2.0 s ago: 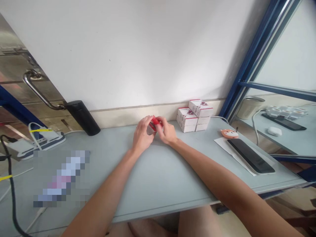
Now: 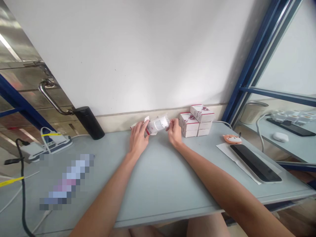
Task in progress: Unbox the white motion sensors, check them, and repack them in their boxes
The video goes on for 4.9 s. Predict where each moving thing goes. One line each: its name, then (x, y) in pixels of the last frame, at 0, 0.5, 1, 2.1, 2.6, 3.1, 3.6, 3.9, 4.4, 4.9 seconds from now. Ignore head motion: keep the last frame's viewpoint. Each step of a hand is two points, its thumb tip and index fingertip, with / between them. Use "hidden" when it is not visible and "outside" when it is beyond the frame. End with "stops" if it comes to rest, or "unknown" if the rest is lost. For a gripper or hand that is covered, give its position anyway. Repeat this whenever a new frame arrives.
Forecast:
white motion sensor in clear bag: (158, 125) (164, 132) (162, 133) (154, 134) (157, 137) (162, 144) (167, 146) (166, 147) (162, 148) (162, 148)
left hand: (147, 135)/(149, 121) (143, 126)/(134, 119) (161, 137)/(159, 127) (152, 130)/(157, 130) (153, 136)/(161, 134) (158, 140)/(166, 145) (163, 141)/(171, 149) (162, 142)/(169, 151) (158, 143)/(167, 151) (158, 143)/(167, 149)
right hand: (171, 123)/(169, 123) (177, 120)/(175, 121) (172, 120)/(173, 119) (168, 125)/(166, 124) (162, 125)/(163, 131) (195, 104)/(190, 106) (205, 100)/(201, 106) (220, 96)/(212, 103) (216, 96)/(212, 104) (217, 99)/(212, 102)

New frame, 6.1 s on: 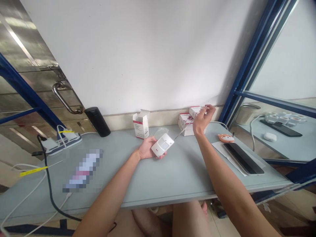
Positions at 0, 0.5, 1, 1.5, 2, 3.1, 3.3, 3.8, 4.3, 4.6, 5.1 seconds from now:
white motion sensor in clear bag: (162, 144) (162, 145) (162, 144) (159, 141) (155, 137) (153, 133) stops
left hand: (157, 140)/(166, 146) (158, 141)/(165, 146) (158, 140)/(166, 146) (155, 138)/(163, 140) (152, 136)/(159, 136) (148, 133)/(155, 130) stops
right hand: (206, 109)/(206, 107) (205, 112)/(204, 110) (196, 114)/(196, 114) (176, 122)/(172, 120) (168, 128)/(163, 126) (166, 132)/(163, 131) (167, 134)/(163, 133) (169, 131)/(164, 131) (167, 127)/(163, 127) stops

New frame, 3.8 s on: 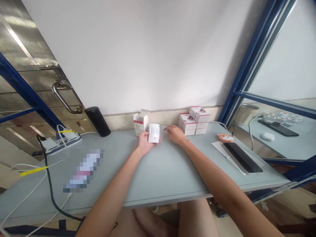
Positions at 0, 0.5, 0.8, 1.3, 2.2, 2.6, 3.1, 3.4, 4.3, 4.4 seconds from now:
left hand: (149, 133)/(157, 131) (151, 132)/(158, 131) (151, 132)/(158, 132) (151, 132)/(157, 130) (153, 130)/(159, 132) (149, 128)/(155, 127) (152, 129)/(159, 131) (156, 130)/(162, 132) (153, 128)/(152, 126) (155, 129)/(154, 128)
right hand: (170, 131)/(164, 130) (168, 127)/(163, 127) (168, 127)/(163, 127) (168, 128)/(163, 127) (169, 127)/(164, 127) (166, 133)/(163, 131) (166, 130)/(167, 131) (167, 124)/(167, 127) (163, 123)/(162, 128) (163, 124)/(160, 130)

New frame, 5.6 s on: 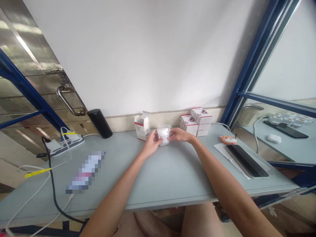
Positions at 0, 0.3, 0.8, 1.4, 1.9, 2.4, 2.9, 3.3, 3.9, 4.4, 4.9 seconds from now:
white motion sensor in clear bag: (163, 135) (164, 135) (159, 129) (155, 127) (163, 127) (162, 131) (163, 133) (160, 126) (150, 133) (154, 123) (159, 119)
left hand: (166, 139)/(162, 131) (168, 144)/(163, 134) (161, 132)/(155, 127) (156, 128)/(148, 122) (161, 135)/(158, 124) (161, 133)/(158, 138) (156, 129)/(160, 126) (155, 129)/(154, 129) (147, 125)/(150, 131) (146, 129)/(134, 121) (152, 137)/(145, 124)
right hand: (167, 141)/(165, 136) (164, 148)/(161, 141) (168, 131)/(169, 132) (165, 127)/(167, 128) (170, 123)/(170, 124) (168, 124)/(170, 130) (168, 128)/(170, 132) (168, 122)/(170, 126) (152, 143)/(150, 127) (154, 136)/(156, 121) (158, 132)/(161, 118)

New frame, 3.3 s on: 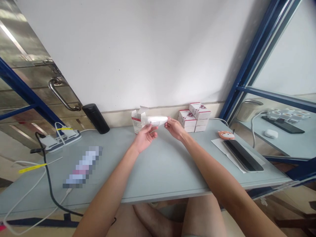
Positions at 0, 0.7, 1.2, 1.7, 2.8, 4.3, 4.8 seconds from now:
red and white cardboard box: (139, 122) (139, 122) (139, 121) (145, 124) (154, 129) stops
white motion sensor in clear bag: (157, 121) (147, 129) (150, 119) (156, 114) (157, 114) (152, 115) (153, 115)
left hand: (152, 125)/(151, 125) (144, 120)/(147, 127) (143, 125)/(131, 117) (149, 133)/(142, 119) (156, 138)/(151, 123) (153, 126)/(142, 113) (152, 126)/(150, 119)
right hand: (165, 117)/(167, 122) (149, 138)/(147, 122) (151, 132)/(153, 117) (155, 127)/(158, 114) (160, 127)/(161, 112) (159, 124)/(153, 113) (158, 124)/(156, 118)

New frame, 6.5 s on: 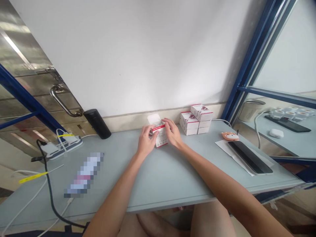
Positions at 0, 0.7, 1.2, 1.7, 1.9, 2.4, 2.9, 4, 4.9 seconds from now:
red and white cardboard box: (159, 134) (162, 135) (162, 135) (161, 135) (160, 135) (159, 134) (159, 130) (164, 130) (148, 130)
left hand: (157, 131)/(156, 127) (160, 133)/(160, 128) (159, 132)/(155, 122) (158, 132)/(158, 125) (158, 132)/(157, 128) (156, 132)/(155, 129) (155, 133)/(154, 125) (162, 141)/(158, 128) (140, 130)/(143, 132)
right hand: (166, 123)/(162, 120) (164, 124)/(166, 115) (161, 128)/(160, 124) (161, 126)/(159, 125) (161, 127)/(157, 126) (159, 129)/(155, 126) (159, 131)/(154, 128) unknown

